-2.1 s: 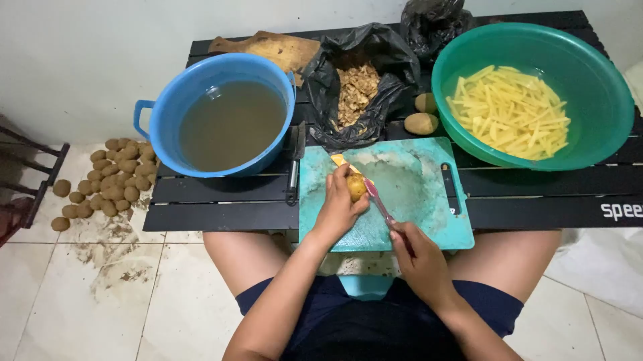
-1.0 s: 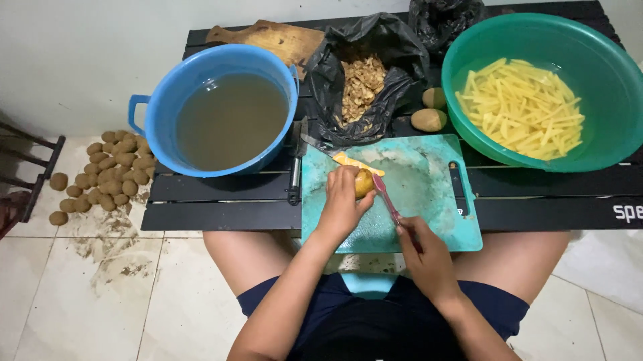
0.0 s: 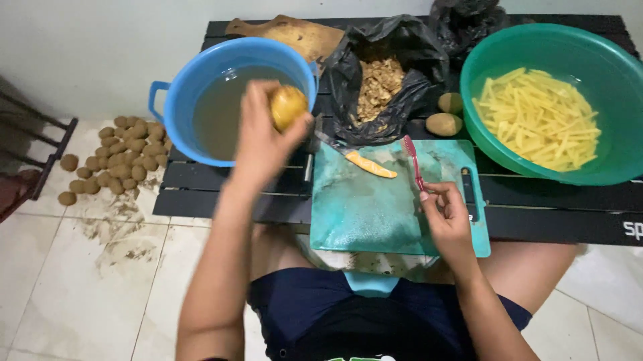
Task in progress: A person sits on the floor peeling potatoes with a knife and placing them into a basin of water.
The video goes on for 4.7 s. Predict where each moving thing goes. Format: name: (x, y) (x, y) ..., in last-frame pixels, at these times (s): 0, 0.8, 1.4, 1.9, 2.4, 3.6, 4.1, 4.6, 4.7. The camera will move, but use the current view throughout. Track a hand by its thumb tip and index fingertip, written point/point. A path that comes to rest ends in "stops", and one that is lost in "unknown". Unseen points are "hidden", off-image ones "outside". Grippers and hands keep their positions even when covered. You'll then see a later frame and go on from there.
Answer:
yellow-brown potato: (288, 107) (255, 102) (260, 107) (267, 115) (260, 112) (255, 109) (249, 106) (248, 107) (243, 105)
pink toothbrush: (417, 170) (387, 175) (327, 147) (287, 125) (286, 137) (282, 141) stops
left hand: (311, 117)/(276, 85) (266, 122)/(263, 91) (247, 89)/(257, 96) (265, 108)/(270, 98) (251, 99)/(260, 94) (236, 100)/(248, 96) (230, 98)/(243, 95) (230, 99)/(240, 96) (224, 97)/(233, 93)
right hand: (425, 195)/(424, 186) (396, 199)/(395, 189) (333, 167)/(332, 151) (293, 148)/(292, 140) (296, 161)/(293, 157) (289, 163)/(288, 160) (285, 160)/(284, 155) (284, 157)/(284, 152) (287, 161)/(286, 155)

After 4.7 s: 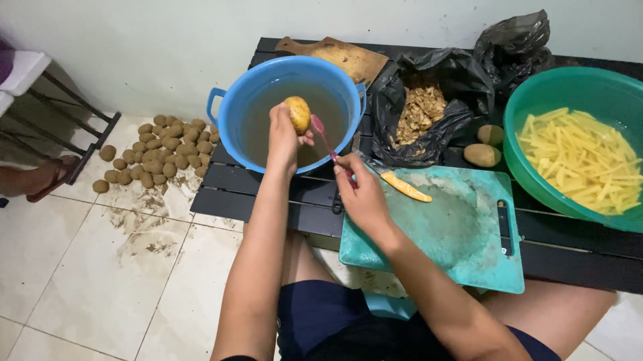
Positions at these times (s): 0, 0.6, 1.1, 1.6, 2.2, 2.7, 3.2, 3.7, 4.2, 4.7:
yellow-brown potato: (297, 114) (304, 117) (310, 120) (281, 112) (272, 115) (279, 118) (294, 117) (298, 118) (300, 117) (307, 121)
pink toothbrush: (332, 151) (333, 145) (334, 135) (338, 124) (317, 116) (337, 124) (342, 130) (348, 128) (337, 132) (319, 120)
left hand: (283, 105)/(290, 103) (290, 100)/(303, 107) (298, 104)/(310, 109) (271, 101)/(271, 104) (271, 104)/(259, 101) (277, 108)/(270, 102) (281, 106)/(281, 103) (293, 105)/(291, 106) (289, 105)/(292, 109) (294, 111)/(299, 102)
right hand: (338, 171)/(336, 165) (337, 166)/(335, 160) (338, 158)/(337, 153) (346, 147)/(345, 133) (329, 127)/(325, 117) (352, 150)/(345, 128) (352, 154)/(347, 138) (357, 154)/(354, 136) (352, 160)/(343, 141) (329, 147)/(323, 130)

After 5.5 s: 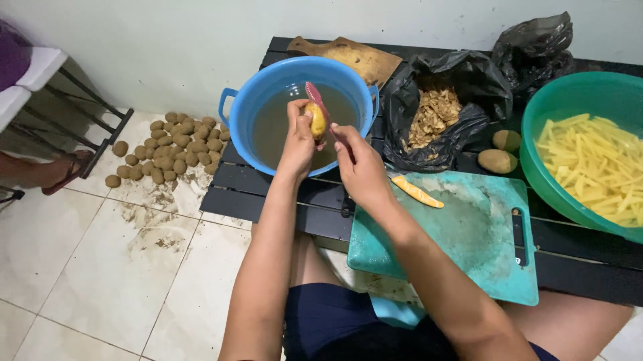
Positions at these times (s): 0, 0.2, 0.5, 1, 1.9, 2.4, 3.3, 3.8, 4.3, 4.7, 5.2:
yellow-brown potato: (315, 120) (313, 124) (308, 116) (314, 119) (306, 119) (302, 117) (308, 116) (310, 117) (308, 118) (297, 112) (296, 98)
pink toothbrush: (328, 119) (329, 138) (341, 149) (333, 149) (332, 157) (336, 151) (343, 157) (344, 158) (352, 141) (327, 117) (334, 88)
left hand: (305, 111)/(310, 101) (301, 110)/(305, 101) (295, 108)/(301, 102) (298, 105)/(320, 116) (289, 108)/(294, 113) (287, 105)/(290, 110) (299, 106)/(295, 107) (302, 107)/(297, 107) (298, 106)/(295, 105) (309, 119)/(293, 100) (308, 109)/(295, 99)
right hand: (339, 144)/(333, 127) (340, 163)/(333, 149) (352, 175)/(346, 162) (341, 172)/(334, 158) (343, 179)/(335, 166) (347, 173)/(339, 161) (354, 180)/(346, 167) (358, 182)/(349, 168) (360, 163)/(354, 148) (341, 131)/(330, 119) (350, 105)/(342, 95)

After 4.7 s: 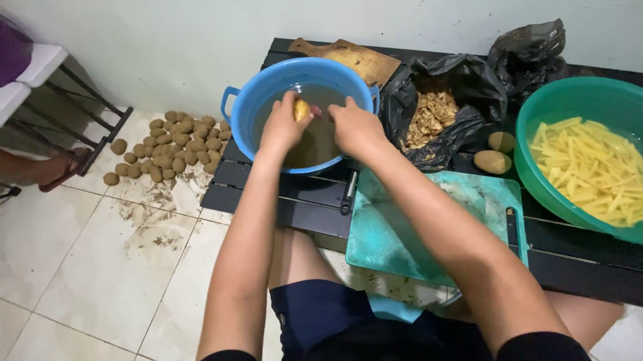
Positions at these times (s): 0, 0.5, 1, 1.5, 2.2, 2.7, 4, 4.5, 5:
yellow-brown potato: (300, 109) (300, 95) (301, 98) (307, 111) (311, 121) (310, 120) (316, 125) stops
pink toothbrush: (330, 114) (337, 85) (347, 130) (358, 127) (334, 138) (337, 149) (337, 132) (337, 159) (338, 142)
left hand: (312, 116)/(297, 97) (311, 106)/(299, 96) (288, 83)/(304, 88) (292, 96)/(309, 102) (296, 109)/(305, 108) (294, 109)/(303, 108) (308, 110)/(315, 110) (305, 108)/(310, 112) (305, 113)/(313, 112)
right hand: (344, 128)/(333, 117) (353, 102)/(346, 92) (361, 152)/(359, 145) (369, 149)/(369, 143) (341, 161)/(337, 148) (345, 173)/(340, 164) (345, 153)/(341, 145) (347, 182)/(339, 173) (346, 165)/(339, 157)

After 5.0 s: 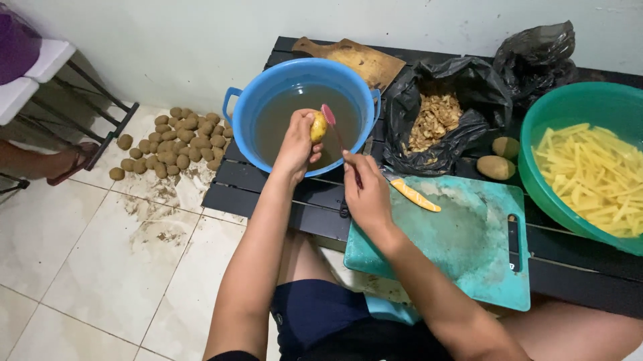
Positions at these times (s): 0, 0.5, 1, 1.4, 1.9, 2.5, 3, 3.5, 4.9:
pink toothbrush: (341, 143) (337, 136) (340, 141) (339, 149) (337, 152) (354, 150) (333, 163) (331, 148) (341, 162)
left hand: (308, 114)/(316, 113) (308, 112)/(313, 110) (309, 112)/(311, 109) (307, 111)/(308, 109) (304, 109)/(304, 107) (302, 99)/(312, 112) (307, 99)/(317, 115) (303, 102)/(309, 115) (296, 107)/(325, 121)
right hand: (348, 166)/(342, 158) (344, 157)/(339, 149) (347, 161)/(341, 156) (345, 170)/(340, 163) (343, 173)/(338, 165) (361, 171)/(356, 162) (339, 185)/(334, 179) (339, 170)/(332, 162) (351, 182)/(343, 176)

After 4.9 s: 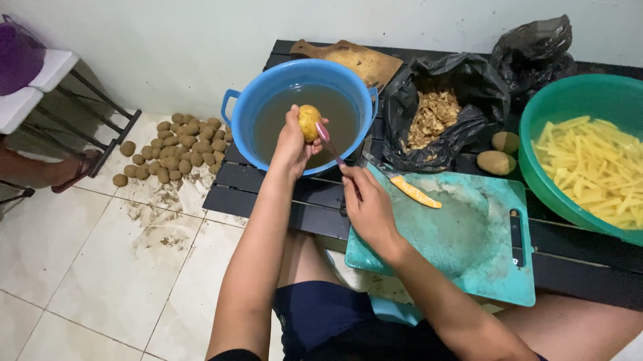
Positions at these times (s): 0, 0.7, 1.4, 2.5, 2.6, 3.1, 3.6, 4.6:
yellow-brown potato: (309, 122) (314, 121) (314, 123) (314, 121) (313, 123) (308, 119) (300, 114) (279, 89)
pink toothbrush: (338, 158) (336, 153) (339, 142) (332, 136) (331, 138) (333, 147) (342, 137) (358, 98)
left hand: (292, 105)/(322, 118) (297, 102)/(324, 117) (299, 103)/(320, 117) (299, 102)/(311, 109) (298, 104)/(307, 109) (291, 102)/(301, 108) (286, 100)/(289, 103) (284, 75)/(280, 70)
right hand: (347, 179)/(339, 173) (345, 174)/(337, 166) (346, 165)/(342, 158) (338, 158)/(334, 150) (339, 159)/(332, 152) (340, 168)/(334, 161) (353, 158)/(349, 148) (377, 109)/(370, 98)

